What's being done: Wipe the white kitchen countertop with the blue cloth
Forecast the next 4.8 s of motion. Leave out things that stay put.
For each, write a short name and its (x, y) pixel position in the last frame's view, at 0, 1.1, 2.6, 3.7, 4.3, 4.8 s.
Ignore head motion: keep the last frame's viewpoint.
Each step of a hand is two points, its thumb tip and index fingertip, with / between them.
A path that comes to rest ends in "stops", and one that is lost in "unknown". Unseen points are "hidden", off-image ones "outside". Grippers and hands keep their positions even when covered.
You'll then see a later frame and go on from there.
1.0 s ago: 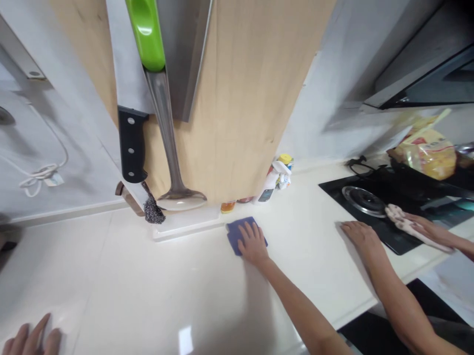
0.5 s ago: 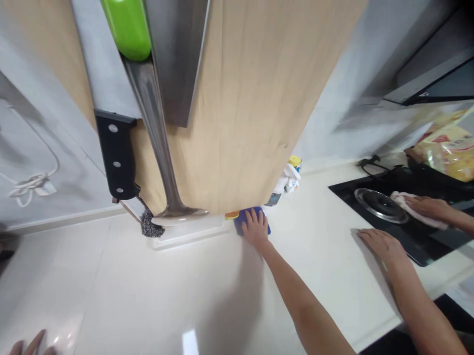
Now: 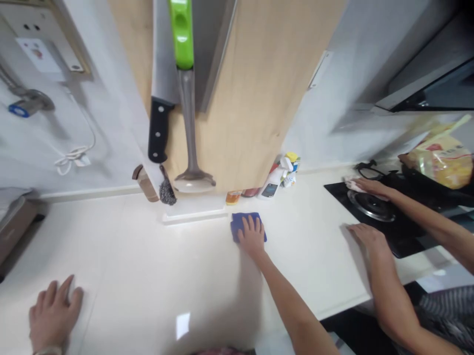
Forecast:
blue cloth: (248, 227) (254, 247) (223, 277) (226, 277) (163, 279) (156, 247)
right hand: (241, 231)/(245, 218) (247, 249)/(252, 236) (220, 285)/(222, 266) (274, 293)/(266, 282) (263, 302)/(260, 288) (263, 301)/(261, 287)

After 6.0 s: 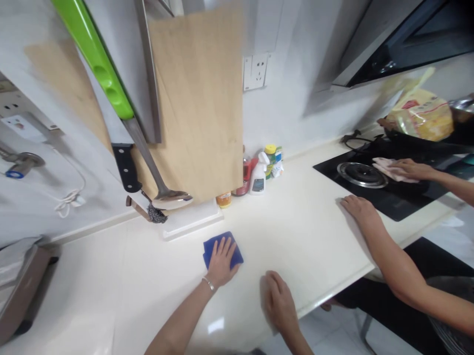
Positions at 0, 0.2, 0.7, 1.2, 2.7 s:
blue cloth: (222, 251) (228, 238) (237, 216) (232, 234) (150, 238)
left hand: (237, 265)/(235, 245) (244, 250)/(241, 231) (250, 227)/(250, 211) (245, 247)/(244, 229) (162, 243)/(161, 229)

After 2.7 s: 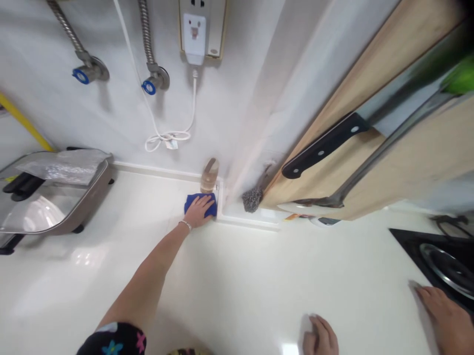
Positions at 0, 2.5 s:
blue cloth: (201, 205) (189, 260)
left hand: (210, 216)/(214, 202) (201, 281)/(207, 257)
right hand: (312, 333)/(312, 319) (297, 331)/(303, 317)

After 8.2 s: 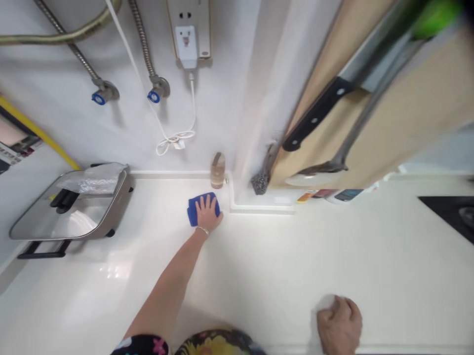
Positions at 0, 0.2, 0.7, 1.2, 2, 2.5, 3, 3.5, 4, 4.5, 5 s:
blue cloth: (203, 209) (215, 226) (269, 278) (285, 230) (236, 226) (212, 266) (284, 305) (338, 283) (350, 272) (331, 261) (326, 228)
left hand: (221, 213)/(215, 198) (234, 235)/(230, 216) (292, 309)/(292, 276) (306, 249)/(304, 230) (252, 241)/(253, 224) (233, 275)/(226, 252) (310, 353)/(314, 315) (368, 326)/(372, 299) (312, 276)/(319, 257) (207, 253)/(195, 241) (210, 251)/(197, 240)
right hand: (324, 312)/(333, 295) (328, 310)/(333, 295) (333, 312)/(330, 297) (331, 306)/(330, 295) (333, 309)/(333, 298) (340, 313)/(335, 298) (359, 315)/(348, 302) outside (378, 307)/(373, 287) (328, 265)/(326, 249) (321, 230)/(317, 217)

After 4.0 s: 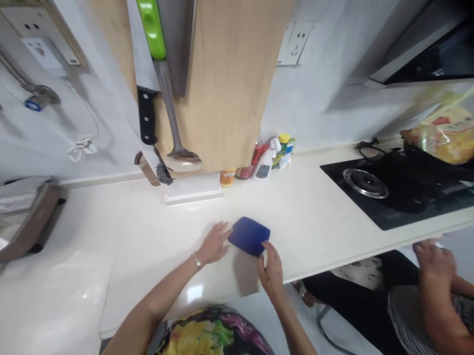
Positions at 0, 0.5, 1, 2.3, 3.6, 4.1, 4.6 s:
blue cloth: (249, 236) (246, 231) (245, 206) (247, 195) (202, 229) (233, 219) (178, 218)
left hand: (226, 246)/(232, 230) (138, 248)/(127, 241) (140, 246)/(129, 239) (140, 243)/(128, 239) (141, 249)/(130, 241) (97, 263)/(89, 257) (95, 265)/(87, 258)
right hand: (262, 256)/(262, 243) (244, 235)/(244, 222) (242, 208)/(240, 198) (243, 201)/(240, 191) (196, 237)/(194, 222) (230, 224)/(229, 212) (176, 227)/(177, 212)

